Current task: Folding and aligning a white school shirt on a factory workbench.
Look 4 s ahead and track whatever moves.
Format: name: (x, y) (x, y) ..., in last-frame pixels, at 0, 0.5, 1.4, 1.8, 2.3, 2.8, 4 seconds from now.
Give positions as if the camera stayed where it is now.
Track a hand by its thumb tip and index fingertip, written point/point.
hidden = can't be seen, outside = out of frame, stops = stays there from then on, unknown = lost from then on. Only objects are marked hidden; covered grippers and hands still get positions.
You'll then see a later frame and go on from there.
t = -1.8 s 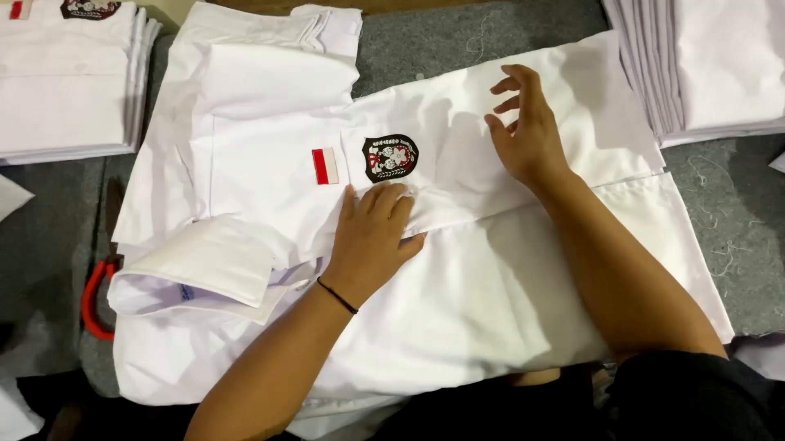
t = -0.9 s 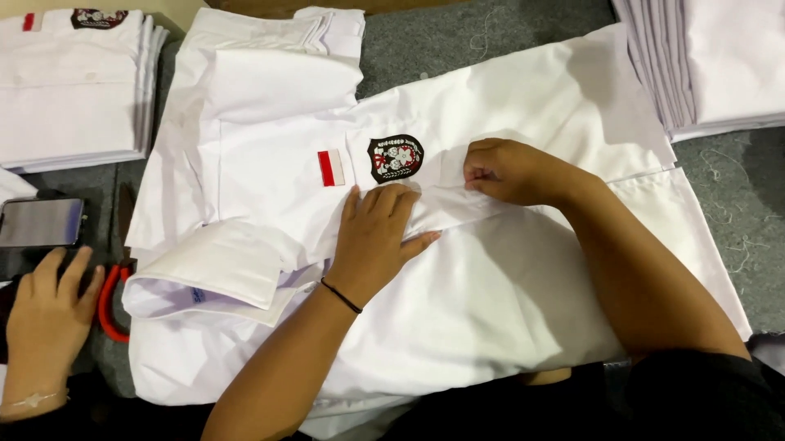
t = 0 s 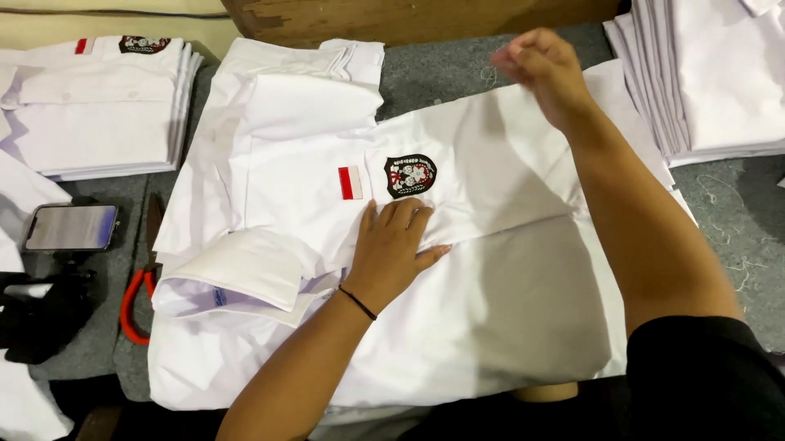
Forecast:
white school shirt with badge and flag patch: (429, 247) (428, 253) (423, 249) (423, 249) (426, 248) (424, 250) (405, 268)
left hand: (445, 248)/(428, 213) (443, 251)/(426, 218) (403, 174)/(361, 135) (403, 172)/(365, 133) unknown
right hand: (513, 50)/(515, 51) (499, 68)/(498, 75) (385, 121)/(388, 121) (385, 128)/(387, 127) (400, 105)/(402, 106) (387, 119)/(387, 114) (296, 298)/(286, 262)

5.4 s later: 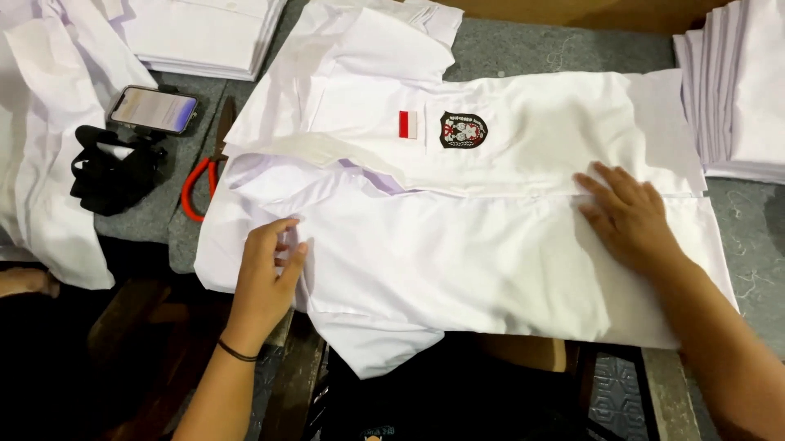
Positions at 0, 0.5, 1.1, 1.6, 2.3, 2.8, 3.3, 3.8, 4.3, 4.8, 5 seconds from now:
left hand: (304, 247)/(297, 221) (316, 245)/(313, 224) (323, 301)/(312, 249) (326, 334)/(331, 291) (353, 233)/(355, 192) (356, 222)/(345, 206) (342, 198)/(331, 211) (346, 198)/(334, 186) (343, 194)/(337, 189) stops
right hand: (586, 206)/(580, 176) (701, 217)/(709, 198) (710, 261)/(735, 242) (714, 269)/(722, 246) (387, 190)/(380, 163) (366, 180)/(359, 175) (362, 200)/(360, 194) (363, 200)/(362, 197) (366, 187)/(363, 187) (359, 196)/(357, 190) (358, 198)/(355, 192)

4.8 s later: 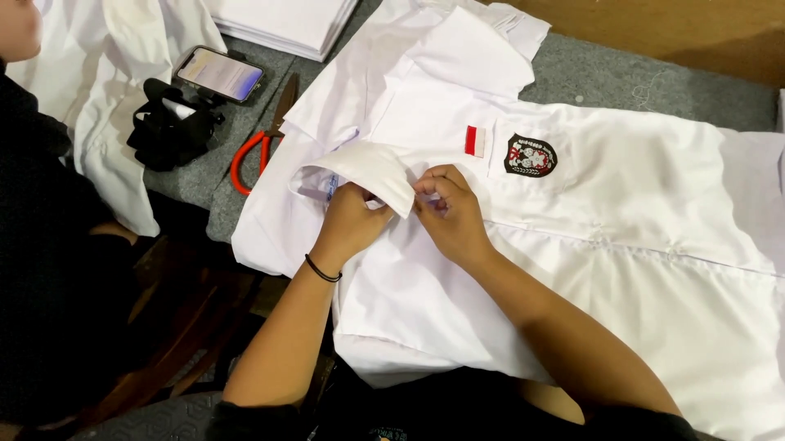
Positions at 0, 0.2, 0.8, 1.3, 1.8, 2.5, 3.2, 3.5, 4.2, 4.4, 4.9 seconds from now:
left hand: (403, 199)/(392, 194) (403, 199)/(391, 194) (405, 197)/(390, 175) (391, 204)/(382, 200) (378, 190)/(369, 186) (350, 196)/(346, 194) (391, 200)/(412, 186) (393, 186)/(405, 184) (386, 195)/(404, 189) (385, 195)/(405, 189) (393, 192)/(413, 189)
right hand: (413, 201)/(413, 195) (412, 203)/(411, 197) (414, 203)/(413, 196) (413, 200)/(409, 201) (418, 199)/(415, 201) (427, 197)/(428, 200) (424, 196)/(420, 200) (426, 196)/(425, 198) (424, 192)/(422, 189) stops

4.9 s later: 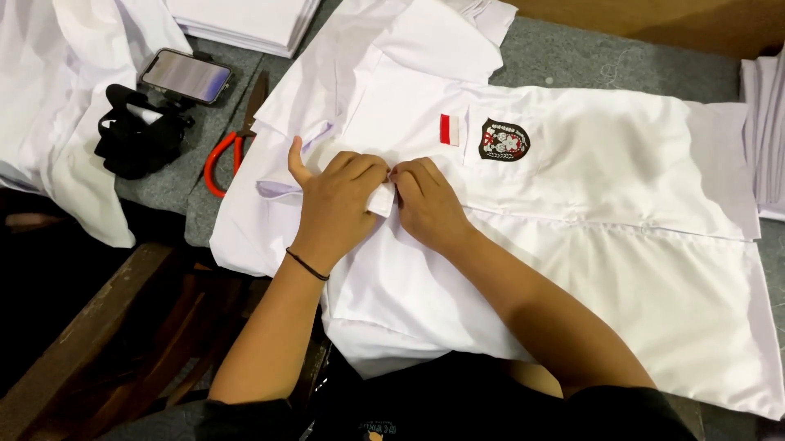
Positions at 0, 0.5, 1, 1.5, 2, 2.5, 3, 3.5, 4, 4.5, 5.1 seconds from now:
left hand: (367, 184)/(386, 179) (370, 177)/(383, 174) (365, 187)/(383, 183) (349, 188)/(364, 192) (340, 185)/(356, 192) (332, 190)/(351, 193) (338, 254)/(357, 207) (427, 203)/(444, 176) (439, 201)/(440, 198) (433, 197)/(431, 197) (433, 192)/(436, 194)
right hand: (403, 181)/(395, 183) (398, 184)/(401, 176) (397, 185)/(397, 179) (415, 187)/(415, 180) (481, 185)/(478, 188) (521, 197)/(516, 201) (522, 203)/(512, 200) (453, 201)/(451, 201) (449, 205)/(452, 204) (445, 205)/(448, 198) (445, 202)/(450, 196)

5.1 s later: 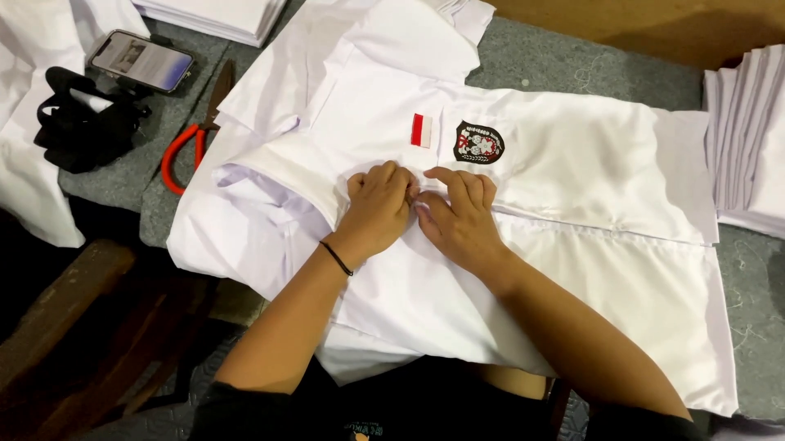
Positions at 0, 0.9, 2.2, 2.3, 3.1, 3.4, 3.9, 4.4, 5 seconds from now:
left hand: (407, 194)/(411, 196) (417, 191)/(414, 200) (410, 198)/(413, 206) (411, 198)/(414, 207) (414, 198)/(417, 197) (413, 195)/(416, 195) (413, 189)/(421, 193) (417, 188)/(424, 192) (399, 209)/(406, 206)
right hand: (420, 205)/(425, 199) (421, 207)/(427, 198) (424, 204)/(438, 199) (423, 205)/(428, 194) (427, 201)/(430, 199) (426, 200)/(429, 198) (426, 197)/(430, 195) (429, 200)/(431, 199) (459, 211)/(456, 204)

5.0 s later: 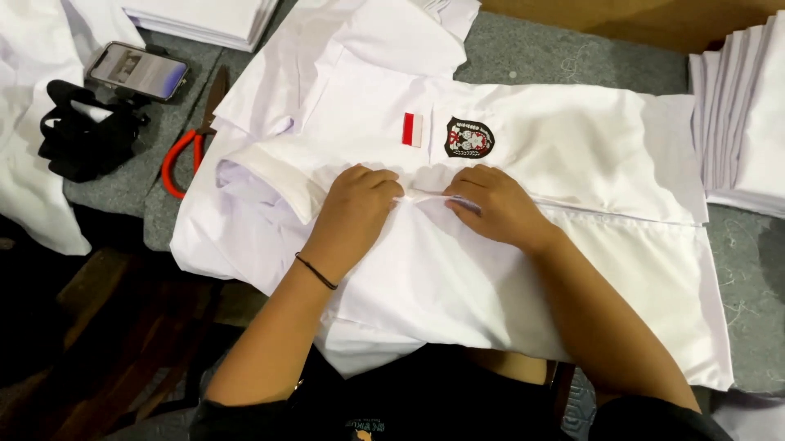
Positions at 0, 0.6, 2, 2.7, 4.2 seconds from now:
left hand: (392, 203)/(399, 199) (287, 205)/(322, 190) (242, 187)/(297, 188) (303, 219)/(320, 230) (330, 230)/(329, 224)
right hand: (450, 202)/(447, 194) (589, 219)/(590, 214) (709, 223)/(700, 214) (416, 243)/(413, 232) (464, 158)/(462, 176)

